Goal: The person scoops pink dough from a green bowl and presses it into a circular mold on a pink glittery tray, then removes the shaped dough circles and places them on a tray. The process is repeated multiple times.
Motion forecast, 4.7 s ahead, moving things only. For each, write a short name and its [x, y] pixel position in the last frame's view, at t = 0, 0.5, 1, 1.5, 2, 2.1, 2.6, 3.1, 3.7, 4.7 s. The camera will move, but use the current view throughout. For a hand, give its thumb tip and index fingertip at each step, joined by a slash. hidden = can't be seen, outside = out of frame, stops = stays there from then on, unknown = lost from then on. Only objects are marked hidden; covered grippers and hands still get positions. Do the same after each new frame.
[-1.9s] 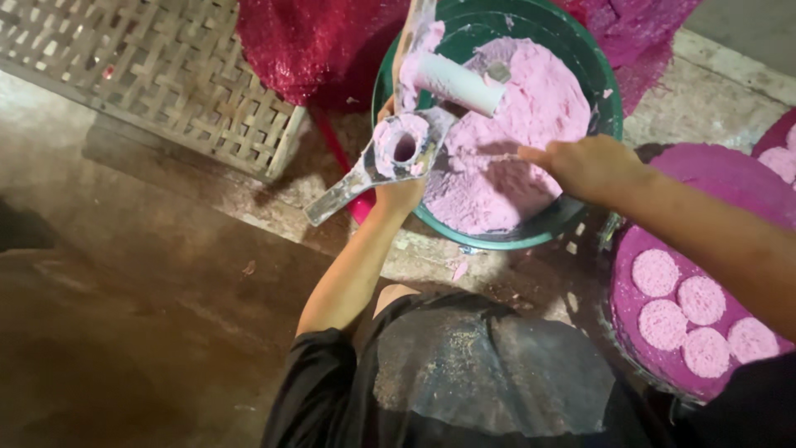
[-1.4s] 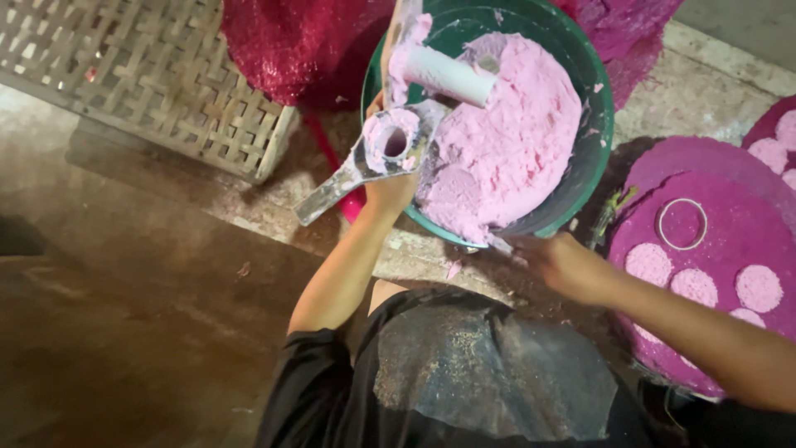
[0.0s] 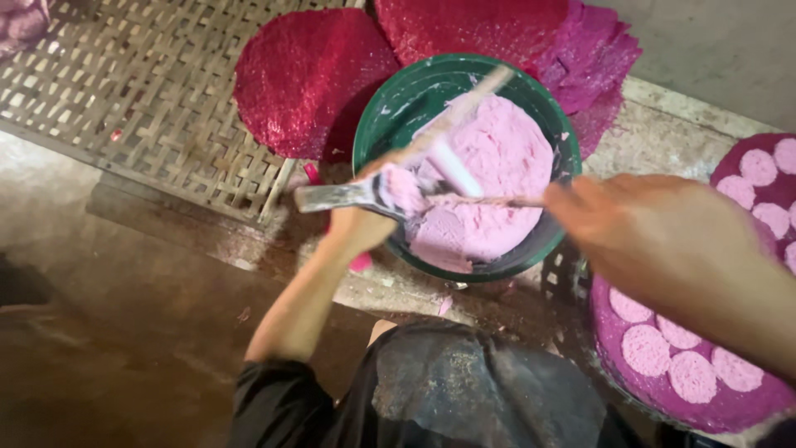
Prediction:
hand dough press with brass barrel and plunger: [404, 180] [421, 182] [407, 169] [370, 143] [394, 126] [388, 128] [387, 138] [394, 110] [548, 236] [724, 357]
wooden-handled spatula: [491, 200] [450, 199] [454, 186] [430, 157] [439, 173] [433, 187] [499, 107] [444, 151] [437, 229] [437, 229]
left hand: [426, 198]/[416, 174] [426, 208]/[425, 162] [422, 192]/[417, 143] [393, 153]/[371, 122] [403, 133]/[380, 91] [399, 140]/[376, 98] [372, 199]/[377, 164] [406, 154]/[406, 141] [497, 281]/[509, 243] [632, 306]/[644, 268]
right hand: [563, 216]/[547, 204] [499, 217]/[487, 194] [519, 204]/[502, 183] [479, 206]/[467, 170] [462, 200]/[455, 168] [456, 216]/[448, 184] [533, 130]/[520, 108] [453, 167]/[452, 136] [675, 221]/[576, 158] outside/[673, 381]

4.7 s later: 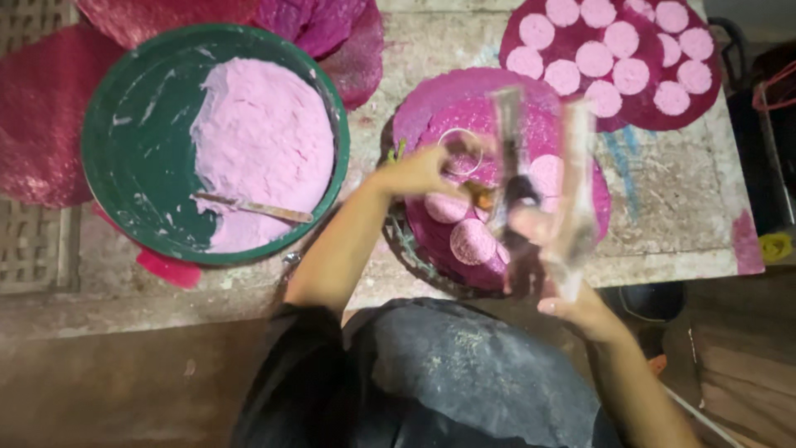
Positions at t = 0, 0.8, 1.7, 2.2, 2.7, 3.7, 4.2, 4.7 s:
hand dough press with brass barrel and plunger: [541, 212] [589, 208] [510, 216] [493, 208] [457, 194] [473, 190] [462, 177] [555, 205]
left hand: [464, 201]/[468, 162] [415, 237]/[420, 213] [424, 207]/[426, 166] [405, 149]/[418, 126] [357, 126]/[375, 128] [388, 111]/[407, 115] [383, 91]/[404, 93] [430, 244]/[413, 222]
right hand: [542, 310]/[519, 251] [560, 286]/[556, 238] [542, 281]/[504, 266] [557, 227]/[532, 252] [507, 214]/[511, 248] [516, 203]/[521, 242] [498, 198]/[490, 209] [575, 271]/[546, 226]

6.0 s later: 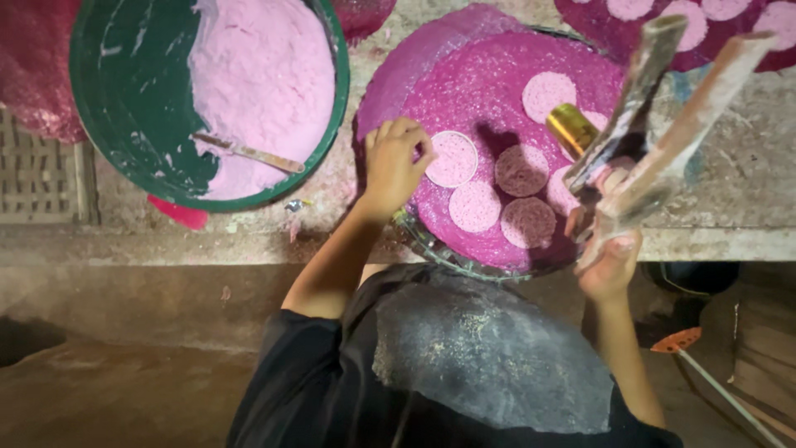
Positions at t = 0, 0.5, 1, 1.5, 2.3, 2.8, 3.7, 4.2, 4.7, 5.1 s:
hand dough press with brass barrel and plunger: [622, 168] [623, 177] [627, 181] [544, 149] [527, 103] [511, 111] [539, 79] [617, 111] [654, 137] [656, 141]
thin white ring mold: [449, 158] [453, 160] [493, 126] stops
left hand: [435, 153]/[431, 143] [448, 193]/[455, 103] [490, 157]/[506, 69] [450, 21]/[506, 37] [431, 8]/[446, 38] [424, 21]/[435, 47] [471, 72]/[491, 85] [424, 152]/[426, 141] [413, 159]/[425, 143] [452, 161]/[446, 105]
right hand: [629, 249]/[594, 211] [627, 251]/[594, 212] [628, 256]/[601, 207] [586, 176]/[566, 215] [560, 119]/[577, 141] [546, 123]/[555, 151] [575, 97]/[570, 129] [637, 155]/[586, 162] [661, 193]/[615, 178] [658, 196]/[612, 185]

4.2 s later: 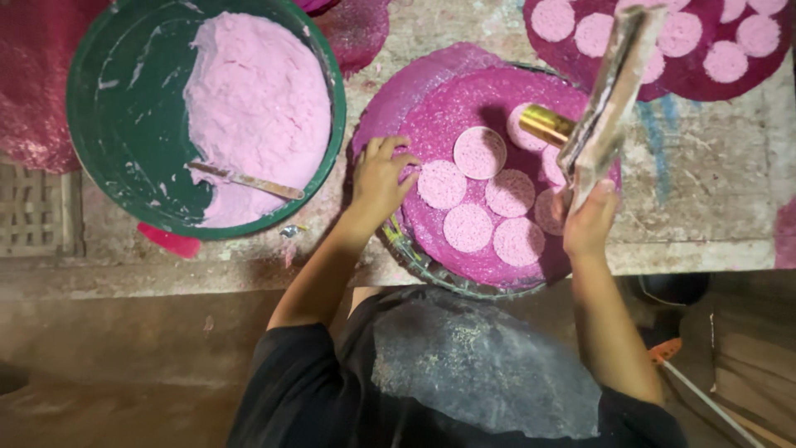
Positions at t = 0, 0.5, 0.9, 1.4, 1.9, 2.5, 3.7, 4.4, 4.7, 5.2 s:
hand dough press with brass barrel and plunger: [591, 137] [626, 160] [627, 163] [643, 181] [633, 174] [380, 331] [167, 133] [174, 131] [113, 125] [196, 130]
wooden-handled spatula: [246, 179] [246, 179] [246, 179] [246, 179] [246, 179] [246, 179] [266, 137] [254, 144] [287, 151] [206, 135]
thin white ring mold: [479, 152] [479, 152] [479, 152] [478, 152] [484, 103] [486, 94] stops
left hand: [413, 177]/[415, 166] [404, 183]/[414, 168] [440, 184]/[434, 132] [472, 184]/[467, 105] [506, 152]/[510, 61] [365, 330]/[375, 303] [212, 158]/[210, 152] [213, 140]/[197, 126] [160, 126]/[119, 114] [233, 147]/[216, 123]
right hand: [612, 176]/[566, 183] [636, 210]/[593, 197] [633, 213]/[590, 204] [640, 232]/[595, 217] [613, 233]/[588, 219] [420, 327]/[437, 284] [314, 132]/[292, 123] [288, 145]/[295, 144] [330, 146]/[316, 142] [269, 118]/[264, 119]

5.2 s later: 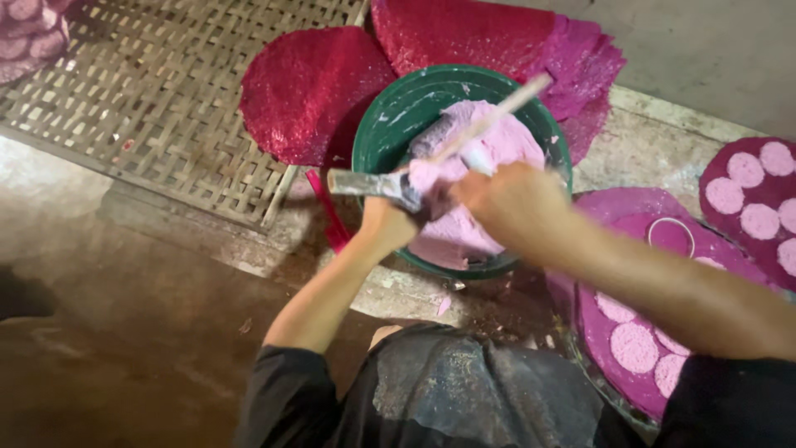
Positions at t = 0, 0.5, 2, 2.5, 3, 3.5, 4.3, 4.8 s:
hand dough press with brass barrel and plunger: [420, 177] [419, 190] [379, 154] [391, 134] [396, 142] [391, 141] [636, 397] [707, 377]
wooden-handled spatula: [448, 188] [437, 202] [426, 131] [451, 174] [459, 183] [462, 213] stops
round pink glittery tray: [665, 305] [665, 305] [665, 305] [665, 305] [665, 305] [665, 305] [665, 305] [628, 304]
left hand: [444, 201]/[438, 177] [424, 211]/[426, 177] [395, 168]/[378, 145] [404, 152]/[396, 119] [388, 158]/[380, 104] [407, 190]/[410, 180] [621, 410]/[634, 367] [614, 226]/[611, 191]
right hand: [497, 193]/[484, 190] [473, 219]/[473, 211] [485, 195]/[478, 158] [467, 202]/[464, 171] [482, 207]/[463, 189] [501, 196]/[495, 157] outside/[741, 431] outside/[672, 394]

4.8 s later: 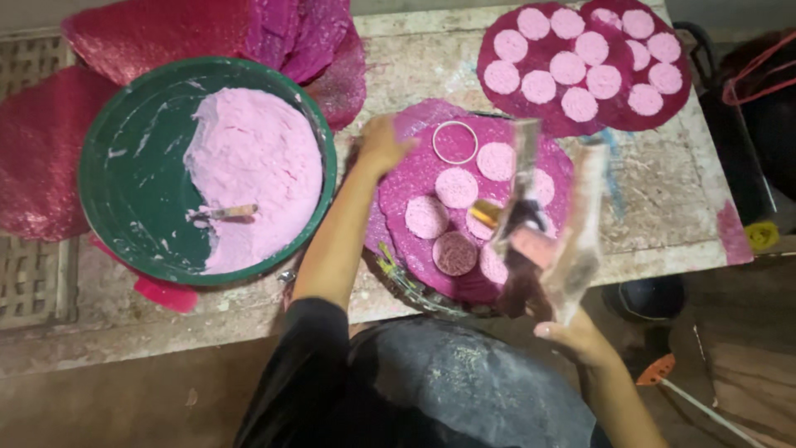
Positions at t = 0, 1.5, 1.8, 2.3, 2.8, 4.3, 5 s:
hand dough press with brass barrel and plunger: [541, 236] [459, 257] [476, 211] [437, 184] [452, 178] [477, 176] [590, 225]
thin white ring mold: [455, 142] [455, 142] [455, 142] [455, 142] [455, 142] [455, 142] [448, 248]
left hand: [429, 142]/[414, 112] [365, 168]/[429, 135] [377, 168]/[392, 135] [328, 132]/[346, 124] [350, 127]/[371, 119] [420, 197]/[396, 153] [455, 281]/[437, 216]
right hand: [536, 331]/[531, 264] [530, 272]/[476, 309] [551, 224]/[526, 260] [494, 197]/[491, 228] [499, 199]/[506, 225] [525, 219]/[483, 187] [625, 283]/[573, 252]

